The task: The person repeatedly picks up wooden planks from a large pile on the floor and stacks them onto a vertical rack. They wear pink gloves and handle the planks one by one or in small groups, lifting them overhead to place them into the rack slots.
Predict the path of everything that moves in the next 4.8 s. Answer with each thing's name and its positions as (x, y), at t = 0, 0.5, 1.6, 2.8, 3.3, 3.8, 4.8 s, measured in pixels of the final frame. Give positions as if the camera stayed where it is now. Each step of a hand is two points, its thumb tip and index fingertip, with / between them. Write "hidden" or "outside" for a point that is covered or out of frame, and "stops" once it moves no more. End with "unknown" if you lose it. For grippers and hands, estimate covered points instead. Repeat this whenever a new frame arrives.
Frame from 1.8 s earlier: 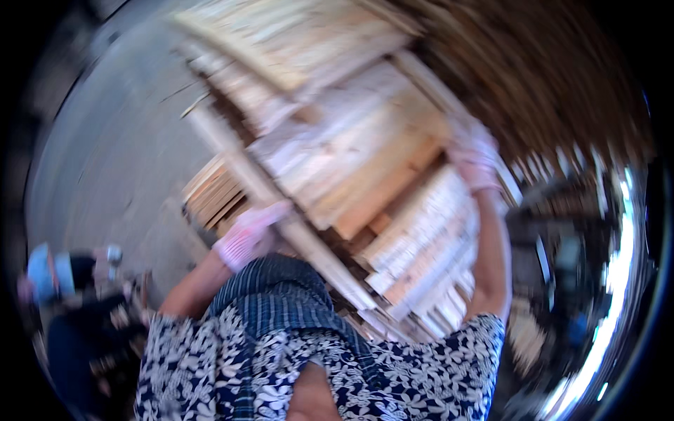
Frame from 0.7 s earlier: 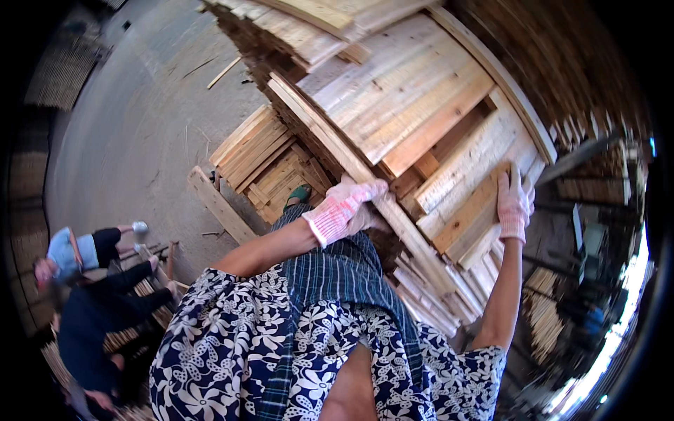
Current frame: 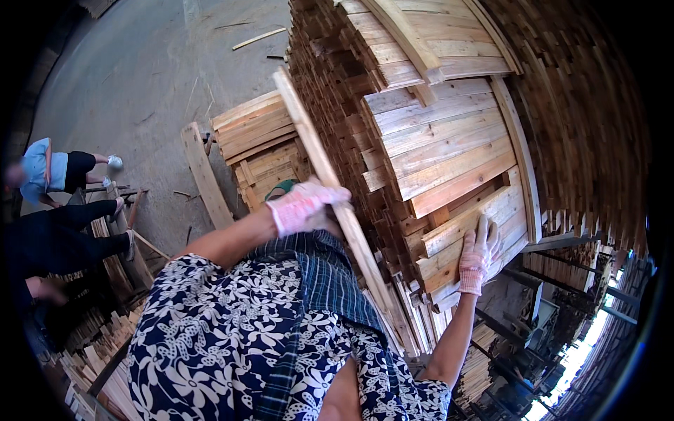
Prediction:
long wooden batten: (338, 200) (364, 174) (445, 203) (449, 228) (428, 171) stops
bundle of wooden planks: hidden hidden hidden (276, 409) (276, 409) (256, 410) (280, 408)
left hand: (345, 192)/(349, 190) (364, 154)/(367, 161) (419, 193)/(449, 172) (419, 174)/(456, 174) (306, 333)/(317, 343) (241, 394)/(245, 382) (275, 382)/(280, 368)
right hand: (469, 233)/(484, 216) (469, 235)/(483, 218) (451, 267)/(468, 240) (473, 297)/(478, 308) (235, 406)/(222, 409) (204, 391)/(190, 374) (274, 397)/(262, 392)

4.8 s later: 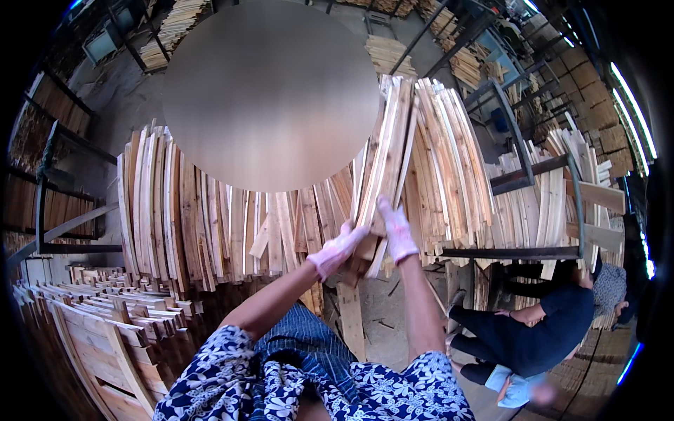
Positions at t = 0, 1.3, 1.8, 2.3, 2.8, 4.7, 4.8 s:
bundle of wooden planks: (383, 168) (120, 338) (117, 376) (128, 389) (132, 387) (138, 389) (141, 392)
thick wooden batten: hidden hidden outside (105, 402) (101, 397) (107, 409) (107, 409)
left hand: (362, 230)/(349, 225) (153, 392)/(148, 371) (115, 408)/(124, 407) outside (138, 418)/outside (131, 416)/(124, 415) (129, 416)/(122, 413)
right hand: (377, 206)/(391, 201) (117, 398)/(96, 353) (112, 404)/(79, 375) (100, 373)/(73, 356) (83, 371)/(58, 352) (121, 397)/(104, 385) (123, 400)/(103, 386)

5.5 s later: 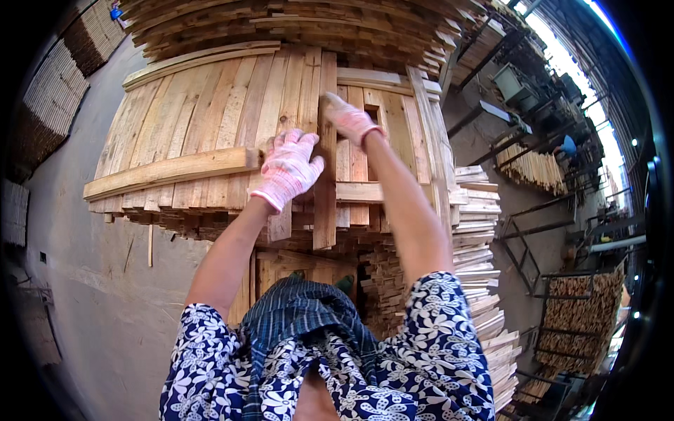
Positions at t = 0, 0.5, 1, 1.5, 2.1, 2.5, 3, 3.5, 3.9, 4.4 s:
thick wooden batten: (434, 142) (358, 160) (165, 171) (170, 164) hidden hidden hidden hidden hidden hidden
bundle of pale wooden planks: hidden hidden hidden hidden (482, 358) (482, 358) (486, 366) (491, 360) (486, 350) (462, 342)
left hand: (321, 163)/(312, 139) (334, 165)/(312, 123) (173, 174)/(161, 151) (228, 135)/(227, 105) (467, 223)/(490, 223) (457, 351)/(461, 354) (459, 370)/(454, 347) (468, 353)/(453, 359) (467, 342)/(455, 337) (446, 344)/(443, 316)
right hand: (325, 111)/(323, 101) (320, 113)/(338, 77) (395, 103)/(393, 73) (415, 99)/(419, 75) (478, 271)/(493, 264) (407, 399)/(399, 391) (435, 404)/(419, 404) (455, 375)/(452, 379) (457, 351)/(448, 364) (446, 351)/(432, 356)

